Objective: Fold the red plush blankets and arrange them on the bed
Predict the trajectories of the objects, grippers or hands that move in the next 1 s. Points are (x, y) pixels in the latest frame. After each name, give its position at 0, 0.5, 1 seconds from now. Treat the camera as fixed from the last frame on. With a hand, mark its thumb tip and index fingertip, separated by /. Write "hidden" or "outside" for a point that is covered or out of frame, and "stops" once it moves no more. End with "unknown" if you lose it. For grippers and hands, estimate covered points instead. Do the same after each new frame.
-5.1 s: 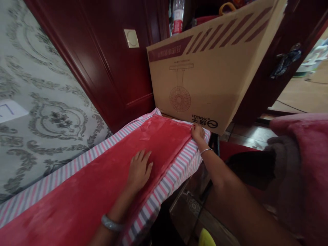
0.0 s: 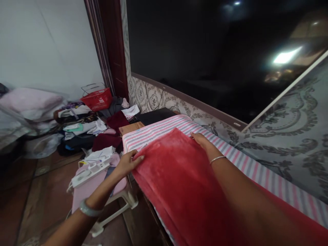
red plush blanket: (192, 191) (198, 180) (215, 202)
left hand: (143, 156)/(137, 160) (147, 140)/(142, 143) (150, 146)/(147, 148)
right hand: (186, 133)/(187, 139) (200, 117)/(199, 117) (196, 137)/(193, 133)

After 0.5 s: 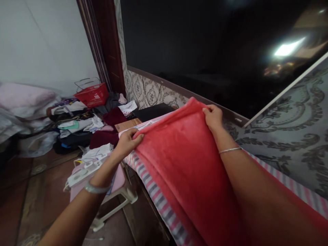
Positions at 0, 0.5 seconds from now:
red plush blanket: (197, 178) (215, 199)
left hand: (145, 137)/(139, 141) (148, 143)/(145, 146)
right hand: (200, 112)/(199, 112) (196, 134)/(193, 129)

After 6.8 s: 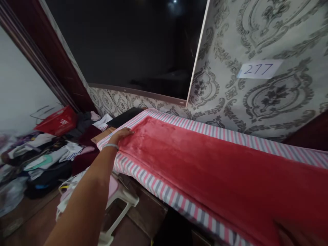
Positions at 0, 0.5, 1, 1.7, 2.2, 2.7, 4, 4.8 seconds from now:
red plush blanket: (233, 178) (253, 185) (300, 201) (312, 209) (311, 208) (282, 195) (290, 203) (294, 208)
left hand: (136, 132)/(132, 131) (148, 125)/(146, 124) (195, 160)/(195, 159) (192, 164)/(191, 161) (183, 176)/(185, 162) (177, 176)/(184, 167) (228, 195)/(230, 186) (179, 190)/(177, 180)

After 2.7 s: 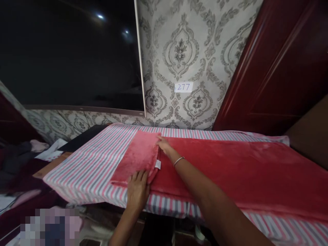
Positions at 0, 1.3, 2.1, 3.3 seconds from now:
red plush blanket: (210, 166) (212, 169) (214, 171) (224, 170)
left hand: (144, 181)/(149, 171) (182, 180)/(182, 173) (148, 193)/(146, 185) (165, 172)/(167, 161)
right hand: (154, 140)/(155, 136) (179, 163)/(180, 153) (183, 174)/(180, 160) (184, 154)/(184, 145)

